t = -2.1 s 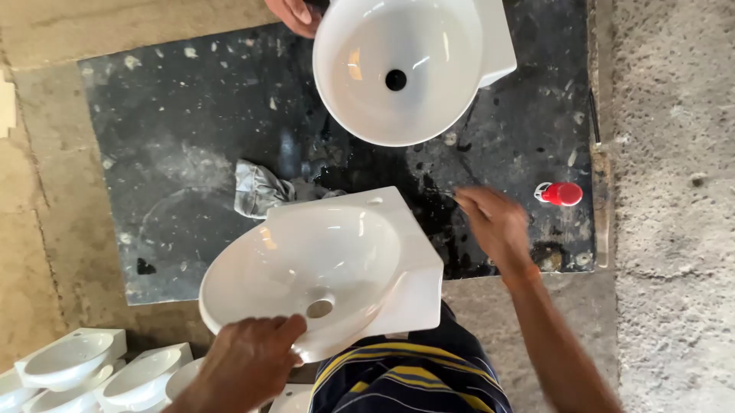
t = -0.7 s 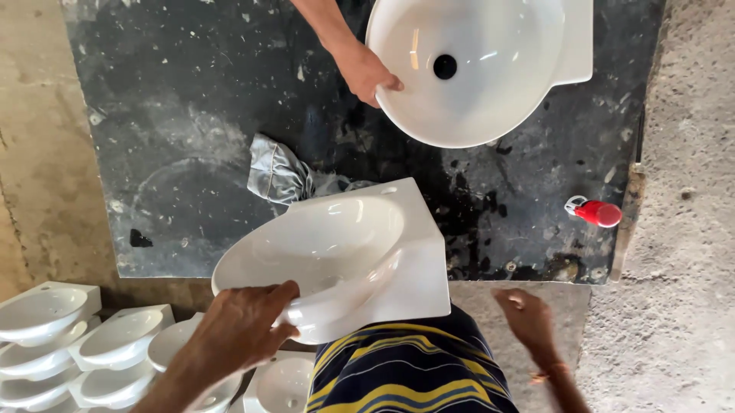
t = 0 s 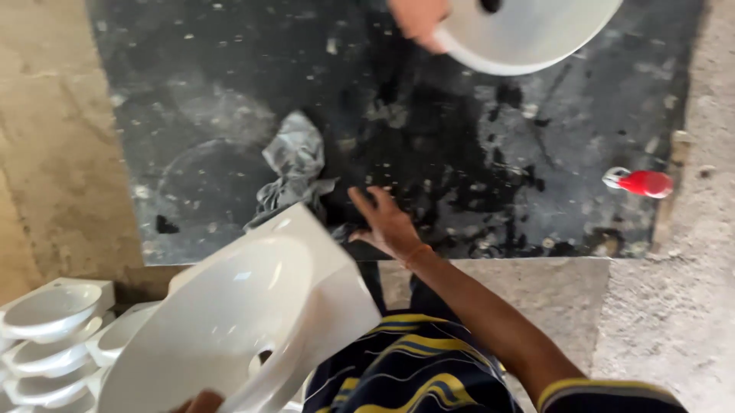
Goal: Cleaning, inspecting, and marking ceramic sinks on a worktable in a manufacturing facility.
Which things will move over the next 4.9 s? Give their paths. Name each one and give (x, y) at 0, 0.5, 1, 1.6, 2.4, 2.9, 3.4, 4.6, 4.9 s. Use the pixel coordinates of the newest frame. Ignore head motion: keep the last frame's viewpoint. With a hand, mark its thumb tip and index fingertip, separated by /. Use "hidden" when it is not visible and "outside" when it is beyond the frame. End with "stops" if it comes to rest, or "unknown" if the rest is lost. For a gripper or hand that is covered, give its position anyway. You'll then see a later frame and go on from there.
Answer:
white ceramic corner sink: hidden hidden (335, 209) (562, 44) (475, 116) (534, 120) (501, 101) stops
gray cloth rag: (294, 172) (281, 135) (309, 114) stops
wooden stick tool: (671, 197) (671, 197) (671, 197) (671, 197) (648, 245) (583, 237) (688, 160) (675, 151) (675, 151)
right hand: (356, 233)/(356, 188) (288, 134)/(278, 113) (516, 208)/(520, 200) (651, 219)/(664, 217) (604, 259)/(626, 258) (538, 259)/(540, 266) (643, 201)/(673, 187) (645, 196)/(683, 192) (622, 260)/(639, 263)

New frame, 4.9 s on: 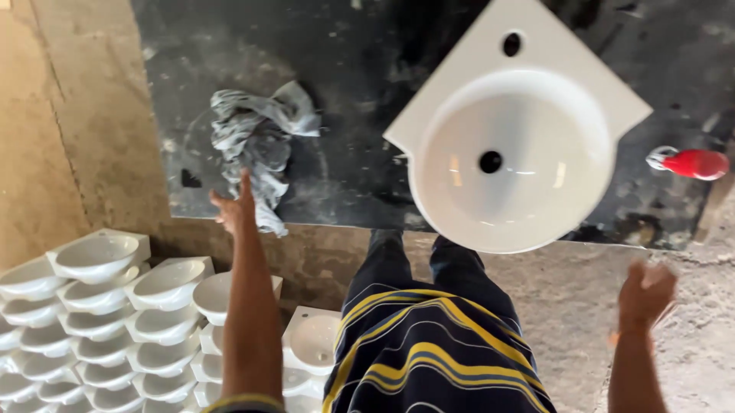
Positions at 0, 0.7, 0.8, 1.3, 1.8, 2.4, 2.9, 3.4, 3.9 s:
gray cloth rag: (260, 143) (260, 84) (306, 112) (488, 139) (493, 186) (455, 125) (497, 27) (610, 167) (433, 122)
left hand: (256, 173)/(212, 186) (264, 101)/(255, 76) (305, 120)/(311, 89) (510, 187)/(532, 136) (492, 211)/(481, 193) (423, 159)/(429, 139) (435, 75)/(411, 42) (569, 197)/(597, 168) (390, 157)/(398, 136)
right hand: (636, 268)/(656, 272) (526, 321)/(528, 318) (526, 318)/(527, 315) (534, 321)/(531, 317) (560, 308)/(553, 303) (564, 317)/(559, 313) (550, 301)/(542, 295) (552, 313)/(546, 312) (567, 296)/(562, 291)

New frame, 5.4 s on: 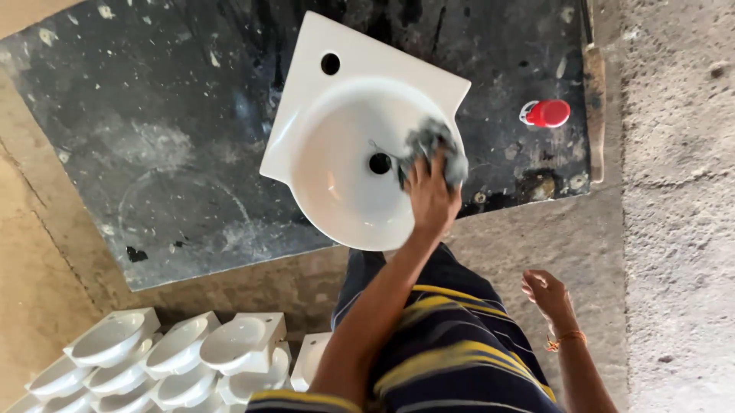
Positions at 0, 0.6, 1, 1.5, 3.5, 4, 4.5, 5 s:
white ceramic corner sink: (365, 134) (365, 134) (365, 134) (365, 134) (343, 53) (426, 31) (461, 4) (373, 162)
gray cloth rag: (432, 154) (420, 186) (384, 129) (302, 229) (217, 244) stops
left hand: (458, 183)/(440, 145) (428, 209)/(419, 182) (404, 144)/(373, 115) (295, 249)/(301, 233) (256, 137)/(257, 76) (472, 90)/outside (232, 32)/(176, 18) (305, 257)/(329, 218)
right hand: (527, 272)/(527, 272) (529, 271)/(527, 268) (527, 274)/(525, 269) (501, 211)/(498, 207) outside outside outside (474, 229)/(486, 231)

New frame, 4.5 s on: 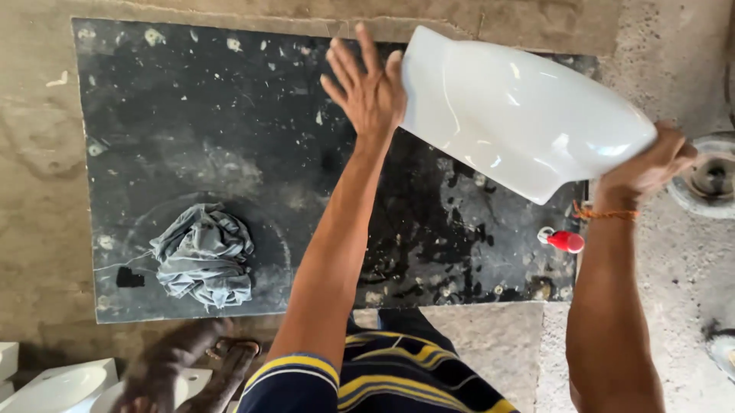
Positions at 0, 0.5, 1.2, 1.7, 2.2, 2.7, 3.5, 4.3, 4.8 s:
white ceramic corner sink: (517, 112) (478, 192) (451, 182) (389, 182) (376, 187) (380, 176) (424, 186) (556, 120) (553, 112)
red stamp: (563, 240) (563, 240) (563, 240) (606, 208) (551, 183) (671, 186) (567, 340) stops
left hand: (395, 56)/(358, 26) (414, 246)/(414, 224) (370, 227)/(361, 220) (335, 228)/(319, 230) (335, 232)/(315, 231) (329, 225)/(313, 224) (343, 236)/(336, 236) (434, 175)/(420, 171) (436, 167)/(431, 161)
right hand: (651, 135)/(653, 134) (541, 258)/(534, 266) (537, 237)/(547, 256) (580, 222)/(598, 207) (537, 189)/(521, 176) (583, 213)/(594, 197) (531, 249)/(529, 247) (507, 169)/(503, 164) (516, 155)/(508, 151)

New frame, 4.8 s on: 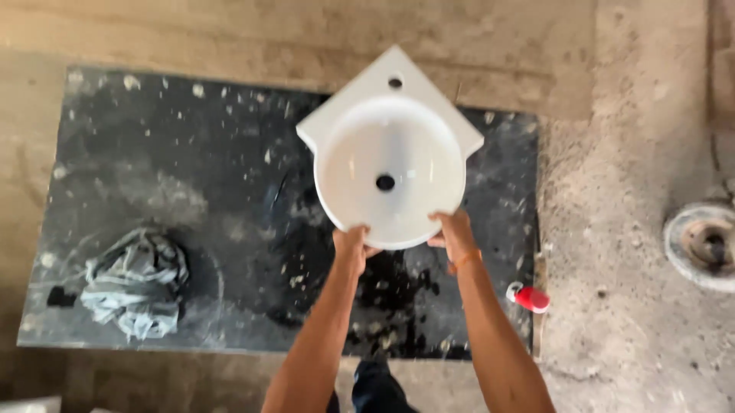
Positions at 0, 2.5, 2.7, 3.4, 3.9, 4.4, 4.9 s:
white corner sink with blue marks: hidden hidden outside outside outside (155, 168) (117, 253)
left hand: (367, 228)/(366, 224) (257, 283)/(258, 270) (238, 304)/(235, 292) (197, 346)/(195, 339) (239, 268)/(244, 258) (144, 331)/(146, 323) (120, 273)/(132, 285)
right hand: (432, 215)/(429, 213) (399, 399)/(401, 398) (403, 371)/(402, 365) (357, 281)/(367, 269) (216, 216)/(227, 191) (119, 151)/(136, 113) (135, 213)/(159, 203)

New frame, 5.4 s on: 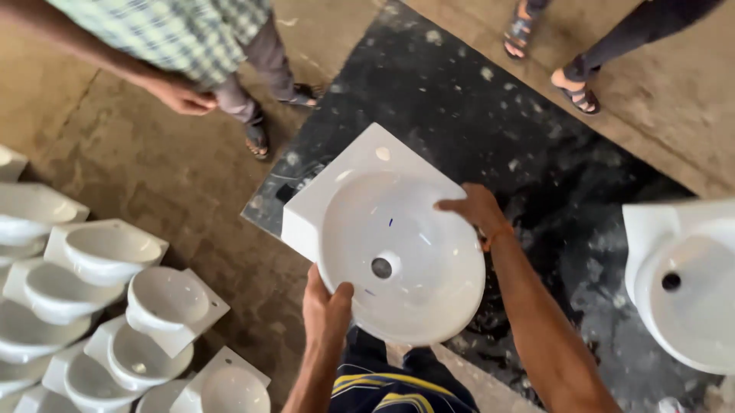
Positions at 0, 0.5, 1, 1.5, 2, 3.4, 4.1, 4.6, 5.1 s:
white corner sink with blue marks: (388, 239) (506, 282) (512, 284) (537, 261) stops
gray cloth rag: (325, 214) (325, 214) (325, 214) (371, 220) (492, 190) (435, 281) (488, 307) (521, 284) (546, 289)
left hand: (346, 284)/(331, 254) (426, 293)/(432, 263) (374, 245)/(360, 235) (361, 230)/(373, 206) (543, 203)/(550, 167) (492, 270)/(500, 250) (505, 279)/(493, 256) (557, 321)/(541, 299) (568, 306)/(586, 283)
right hand: (437, 206)/(449, 199) (563, 298)/(585, 302) (584, 308)/(600, 310) outside outside outside outside outside outside

